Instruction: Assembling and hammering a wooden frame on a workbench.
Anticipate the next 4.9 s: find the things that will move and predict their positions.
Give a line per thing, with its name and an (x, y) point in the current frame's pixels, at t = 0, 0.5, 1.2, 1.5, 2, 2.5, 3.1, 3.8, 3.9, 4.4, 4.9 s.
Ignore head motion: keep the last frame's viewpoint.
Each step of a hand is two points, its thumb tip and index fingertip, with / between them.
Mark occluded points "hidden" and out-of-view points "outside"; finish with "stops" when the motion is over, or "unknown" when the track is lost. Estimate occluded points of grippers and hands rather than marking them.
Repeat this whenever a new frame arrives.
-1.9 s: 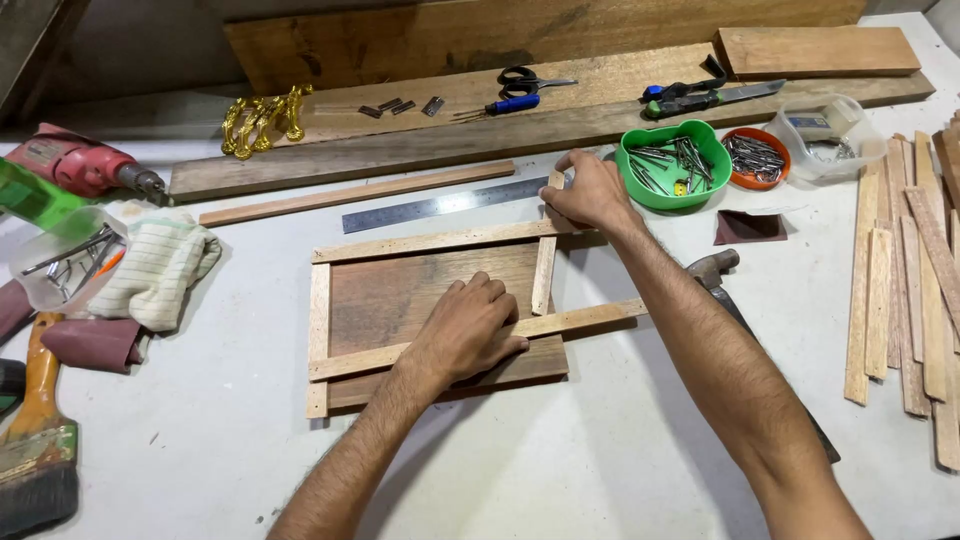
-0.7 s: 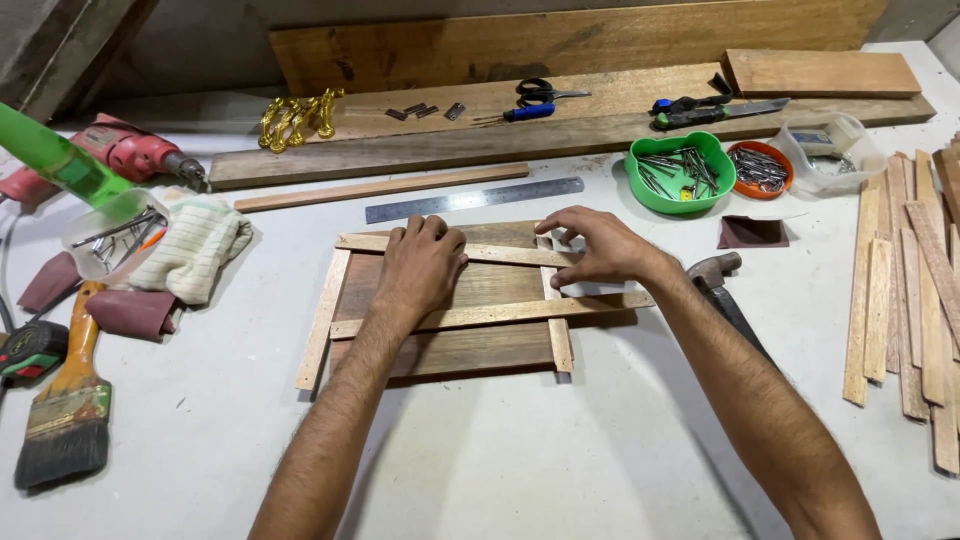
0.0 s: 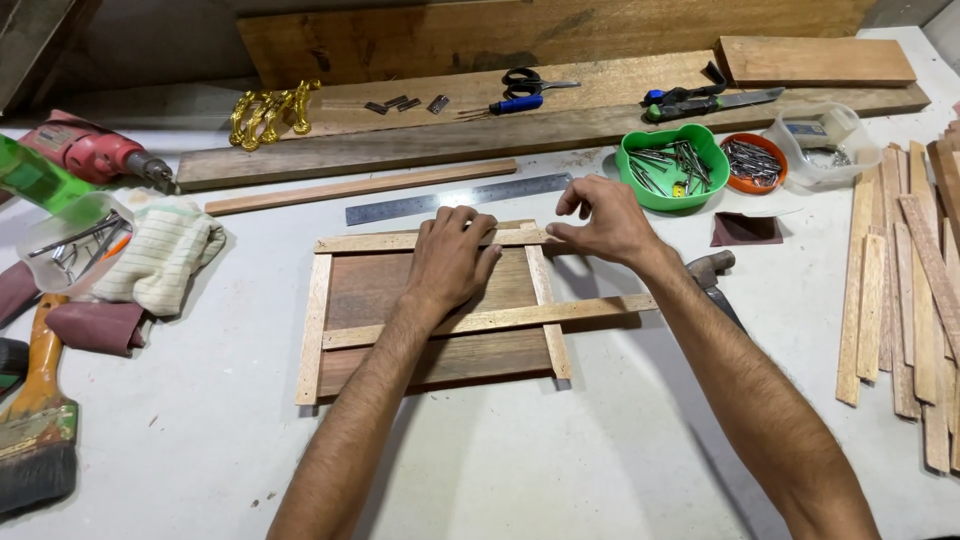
long wooden strip: (462, 239) (469, 231) (469, 230) (470, 231) (471, 228) (474, 226) (458, 228) (460, 217) (461, 217) (436, 222) (416, 224)
short wooden strip: (314, 327) (314, 327) (314, 327) (314, 327) (314, 327) (314, 327) (306, 354) (305, 316) (306, 315) (281, 321) (265, 326)
left hand: (499, 250)/(490, 226) (512, 240)/(507, 220) (514, 233)/(509, 219) (514, 233)/(509, 220) (514, 230)/(508, 218) (516, 231)/(509, 205) (344, 239)/(328, 217) (312, 229)/(311, 228) (310, 227)/(311, 227) (281, 233)/(279, 232) (266, 242)/(258, 238)
right hand: (551, 229)/(564, 212) (528, 270)/(548, 248) (529, 260)/(548, 243) (528, 260)/(547, 242) (529, 258)/(548, 237) (531, 258)/(550, 243) (446, 246)/(450, 222) (427, 229)/(426, 214) (427, 228)/(426, 214) (397, 234)/(397, 219) (378, 235)/(374, 218)

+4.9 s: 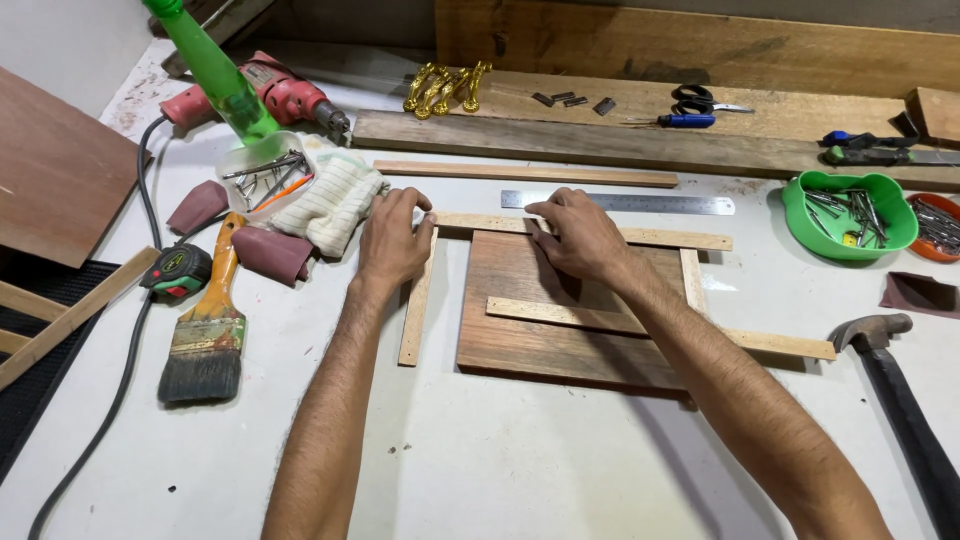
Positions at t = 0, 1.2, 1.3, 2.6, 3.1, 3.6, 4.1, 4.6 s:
long wooden strip: (574, 229) (539, 231) (535, 231) (522, 235) stops
short wooden strip: (696, 307) (684, 320) (681, 321) (675, 325) (673, 325) (670, 319) (648, 291) (648, 291)
short wooden strip: (418, 294) (417, 298) (413, 298) (399, 302) (396, 297) (403, 301) stops
left hand: (431, 217)/(424, 211) (632, 246)/(632, 233) (628, 247)/(628, 233) (657, 252)/(654, 237) (660, 253)/(658, 238) (657, 256)/(659, 230) (802, 255)/(800, 228) (959, 230)/(959, 213)
right hand: (533, 232)/(530, 215) (681, 291)/(701, 270) (682, 290)/(702, 271) (680, 289)/(699, 260) (679, 289)/(698, 263) (686, 290)/(705, 264) (848, 303)/(855, 283) outside

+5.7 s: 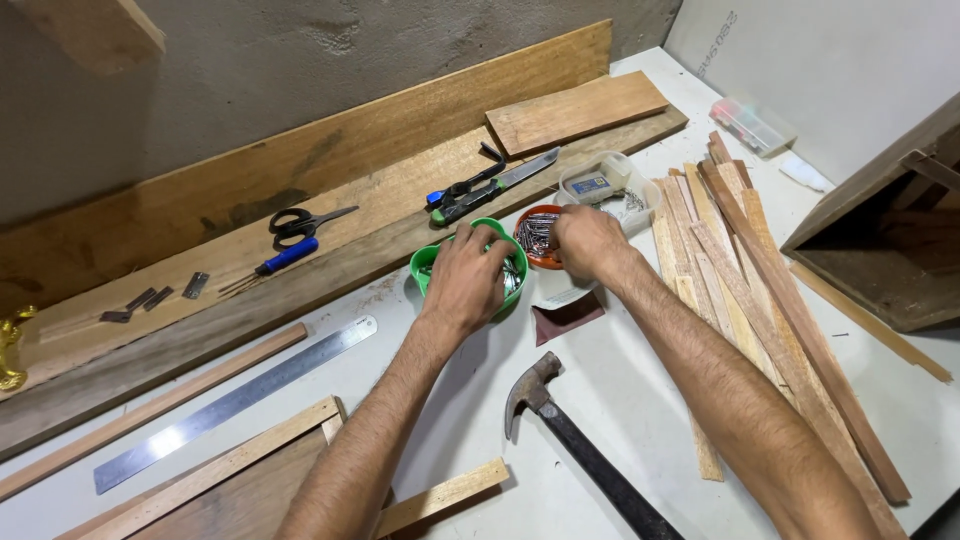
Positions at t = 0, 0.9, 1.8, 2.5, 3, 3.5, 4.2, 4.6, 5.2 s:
long wooden strip: (202, 478) (202, 478) (202, 478) (202, 478) (202, 478) (177, 510) (160, 523) (158, 523) (148, 533)
short wooden strip: (339, 432) (339, 432) (339, 432) (339, 432) (339, 432) (339, 432) (384, 508) (374, 516) (380, 507)
claw hammer with black handle: (591, 462) (591, 462) (605, 498) (483, 450) (459, 456) (465, 465) stops
small metal nail: hidden (568, 242) (484, 405) (246, 493) (236, 475) (294, 439) (317, 450) stops
left hand: (493, 272)/(509, 252) (524, 274)/(536, 256) (504, 408)/(503, 393) (260, 488)/(259, 480) (248, 472)/(248, 469) (291, 440)/(290, 437) (311, 456)/(307, 455) (318, 453)/(310, 452) (311, 456)/(308, 457)
right hand: (576, 256)/(563, 247) (582, 241)/(577, 246) (562, 498)/(581, 449) (451, 465)/(465, 433) (399, 433)/(419, 406) (327, 457)/(320, 445) (329, 450)/(324, 429) (324, 494)/(326, 430) (333, 515)/(365, 472)

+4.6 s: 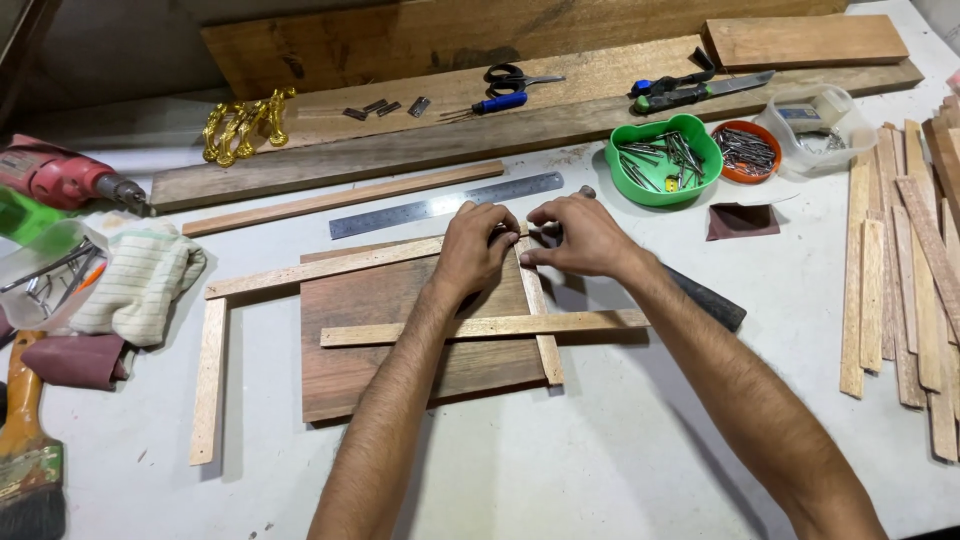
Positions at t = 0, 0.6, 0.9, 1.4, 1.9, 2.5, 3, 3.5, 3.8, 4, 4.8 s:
claw hammer with black handle: (657, 270) (657, 270) (657, 270) (657, 270) (657, 270) (657, 270) (647, 269) (644, 242) (626, 245) (628, 233) (617, 253)
right hand: (525, 261)/(533, 217) (516, 286)/(542, 268) (518, 286)/(543, 269) (518, 285)/(542, 268) (519, 285)/(544, 264) (519, 293)/(529, 247) (608, 270)/(624, 247) (614, 218)/(610, 187) (597, 234)/(588, 199) (599, 224)/(590, 186) (590, 241)/(577, 210)

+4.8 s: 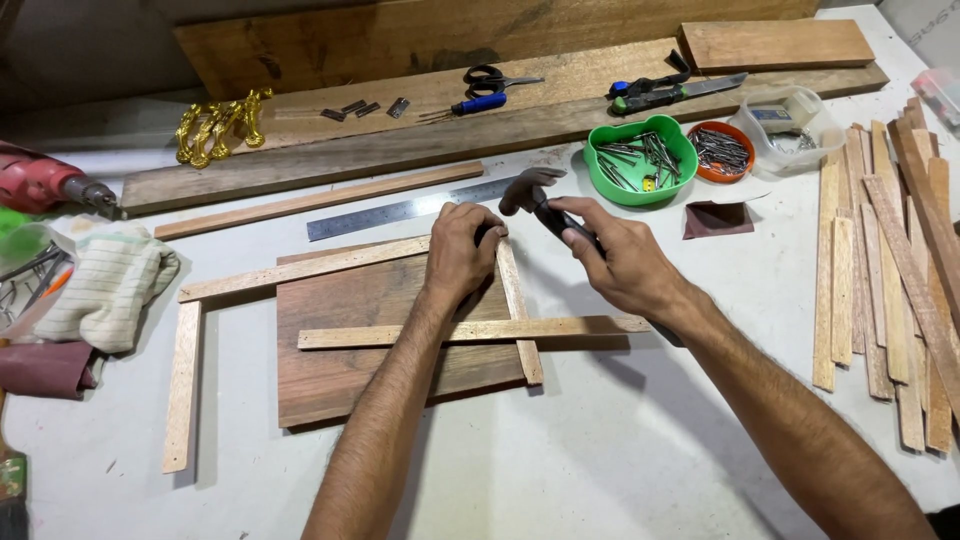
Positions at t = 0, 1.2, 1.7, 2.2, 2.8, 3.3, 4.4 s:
claw hammer with black handle: (594, 251) (578, 269) (580, 270) (580, 269) (597, 261) (631, 283) (622, 277)
left hand: (500, 229)/(497, 230) (496, 236)/(483, 219) (494, 234)/(485, 221) (494, 235)/(484, 225) (496, 237)/(486, 227) (489, 240)/(486, 228) (472, 238)/(486, 239)
right hand: (568, 239)/(555, 208) (549, 250)/(537, 222) (553, 242)/(540, 210) (548, 250)/(535, 219) (569, 241)/(565, 208) (595, 274)/(591, 243) (591, 278)/(586, 243)

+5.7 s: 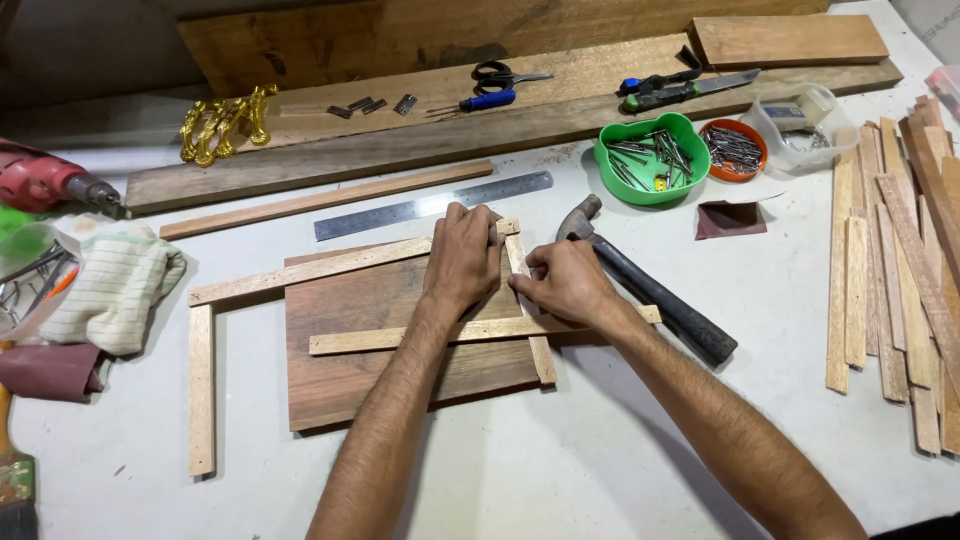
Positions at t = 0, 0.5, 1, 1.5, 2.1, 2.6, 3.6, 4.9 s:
long wooden strip: (357, 260) (361, 258) (367, 257) (361, 265) (361, 265) (361, 265) (361, 265) (365, 224)
long wooden strip: (487, 328) (487, 328) (484, 331) (354, 362) (362, 397) (363, 401) (377, 399) (379, 345)
short wooden strip: (530, 307) (528, 309) (528, 309) (528, 309) (528, 309) (528, 309) (528, 309) (529, 270)
short wooden strip: (201, 388) (201, 388) (201, 388) (201, 388) (201, 388) (201, 388) (201, 388) (214, 338)
dark rectangular wooden board: (408, 327) (408, 327) (408, 327) (408, 327) (408, 327) (408, 327) (408, 327) (408, 288)
left hand: (500, 236)/(494, 229) (493, 243)/(489, 227) (443, 268)/(444, 252) (419, 363)/(393, 342) (414, 389)/(389, 359) (524, 364)/(506, 337) (517, 411)/(504, 345) (514, 355)/(497, 300)
right hand: (515, 281)/(534, 275) (525, 274)/(540, 255) (558, 337)/(550, 312) (458, 365)/(447, 338) (456, 368)/(450, 338) (568, 324)/(566, 307) (544, 331)/(545, 329) (531, 290)/(542, 282)

